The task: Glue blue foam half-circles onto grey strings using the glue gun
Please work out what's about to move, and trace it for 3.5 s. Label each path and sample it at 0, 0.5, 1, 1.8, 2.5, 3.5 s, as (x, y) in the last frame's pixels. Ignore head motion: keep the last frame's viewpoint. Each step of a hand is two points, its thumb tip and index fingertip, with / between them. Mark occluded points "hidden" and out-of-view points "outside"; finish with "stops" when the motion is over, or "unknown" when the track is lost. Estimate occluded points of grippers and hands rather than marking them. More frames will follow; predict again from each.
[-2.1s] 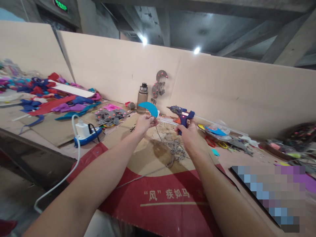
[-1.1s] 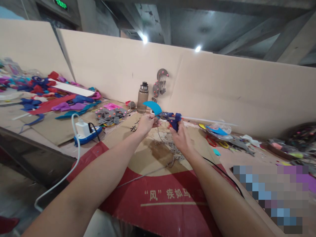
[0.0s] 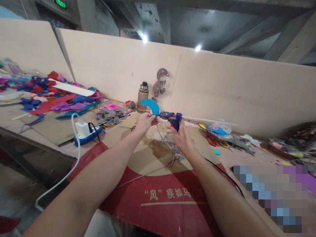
blue foam crescent: (152, 105) (148, 107) (162, 110) (166, 109) (167, 110) (178, 116)
dark blue hot glue gun: (172, 118) (177, 121) (179, 133) hidden hidden hidden
grey string: (159, 134) (159, 132) (162, 135) (167, 135) stops
left hand: (156, 116)/(157, 118) (154, 116)/(156, 117) (165, 122)/(165, 123) (166, 122)/(166, 125) (171, 122)/(169, 125) (173, 126)/(174, 127)
right hand: (172, 126)/(175, 117) (174, 128)/(176, 123) (179, 133)/(182, 133) (173, 122)/(172, 125) (173, 121)/(174, 124) (172, 123)/(174, 124)

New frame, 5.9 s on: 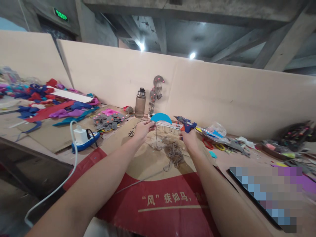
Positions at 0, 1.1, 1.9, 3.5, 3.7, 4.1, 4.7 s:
blue foam crescent: (161, 117) (156, 119) (160, 119) (165, 118) (168, 120) (171, 122) (173, 122)
dark blue hot glue gun: (186, 124) (171, 124) (169, 125) (177, 137) hidden hidden hidden
grey string: (156, 136) (155, 137) (156, 138) (157, 137) (158, 139) (163, 142) (165, 140)
left hand: (156, 122)/(154, 124) (155, 123)/(154, 125) (158, 124)/(156, 126) (159, 123)/(158, 125) (161, 125)/(161, 126) (164, 126)/(164, 127) (166, 126)/(165, 127)
right hand: (181, 131)/(183, 128) (168, 130)/(170, 123) (166, 131)/(167, 123) (177, 135)/(179, 136) (167, 131)/(170, 130) (168, 126)/(170, 130) (170, 126)/(170, 128)

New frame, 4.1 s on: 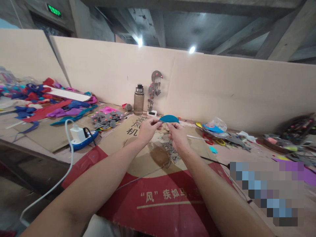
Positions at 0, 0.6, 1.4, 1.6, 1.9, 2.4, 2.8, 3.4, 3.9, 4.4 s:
blue foam crescent: (169, 118) (172, 118) (176, 125) (168, 123) (160, 116) (161, 116) (160, 119) (153, 113) stops
dark blue hot glue gun: hidden hidden hidden hidden hidden hidden hidden (183, 136) (177, 135) (180, 128)
grey string: (162, 138) (164, 137) (165, 138) (167, 139) (168, 137) (170, 137) (167, 140) (161, 136) (158, 138) (157, 136)
left hand: (162, 123)/(163, 124) (165, 122)/(164, 124) (166, 128)/(168, 130) (170, 130)/(169, 130) (169, 128)/(167, 130) (168, 128)/(165, 131) (167, 128)/(165, 132) (160, 121)/(159, 124) (160, 122)/(159, 125) (158, 121)/(158, 124)
right hand: (166, 122)/(169, 126) (169, 123)/(169, 125) (167, 127)/(167, 124) (167, 126)/(167, 125) (168, 125)/(167, 123) (169, 125)/(169, 128) (168, 127)/(168, 129) (161, 132)/(159, 134) (178, 137)/(183, 136) (179, 134)/(179, 135)

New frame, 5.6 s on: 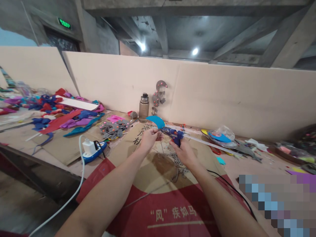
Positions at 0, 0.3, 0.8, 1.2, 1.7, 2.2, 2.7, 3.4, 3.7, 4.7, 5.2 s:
blue foam crescent: (157, 121) (157, 121) (156, 121) (155, 120) (152, 119) (160, 123) (165, 124) (166, 124) (167, 123) (182, 132) (179, 131)
dark blue hot glue gun: (174, 135) (174, 135) (175, 134) (175, 134) (177, 134) (185, 142) (191, 148) stops
grey string: (162, 145) (162, 145) (162, 146) (161, 145) (162, 145) (164, 147) (169, 148) (172, 147) (172, 147) (175, 147) (172, 148)
left hand: (162, 132)/(160, 134) (162, 132)/(161, 134) (161, 131)/(160, 133) (161, 130)/(160, 133) (159, 128)/(159, 130) (167, 133)/(165, 136) (168, 135)/(168, 136) (170, 136)/(169, 138) (171, 135)/(169, 139) (172, 137)/(175, 141) (172, 139)/(172, 141)
right hand: (172, 141)/(171, 137) (172, 141)/(172, 137) (172, 141)/(171, 138) (173, 141)/(171, 140) (174, 141)/(175, 140) (183, 144)/(186, 146) (167, 138)/(170, 136) (175, 135)/(175, 139) (174, 136)/(176, 138) (176, 138)/(178, 139) unknown

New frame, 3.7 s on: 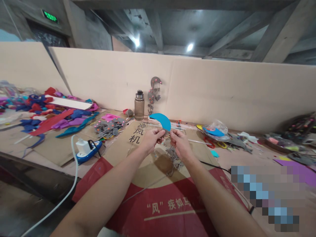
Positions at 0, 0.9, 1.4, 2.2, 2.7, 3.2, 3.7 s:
blue foam crescent: (162, 119) (176, 127) (174, 126) (174, 127) (167, 121) (160, 115) (160, 115)
dark blue hot glue gun: (185, 142) (185, 142) (185, 142) (185, 142) (185, 142) (179, 138) (181, 140)
grey string: (167, 142) (170, 143) (167, 143) (168, 145) (165, 141) (160, 141) (158, 141)
left hand: (166, 131)/(164, 135) (167, 133)/(170, 137) (167, 135)/(168, 137) (167, 134)/(166, 136) (160, 129)/(162, 130) (154, 125)/(157, 125) (155, 125)/(158, 125)

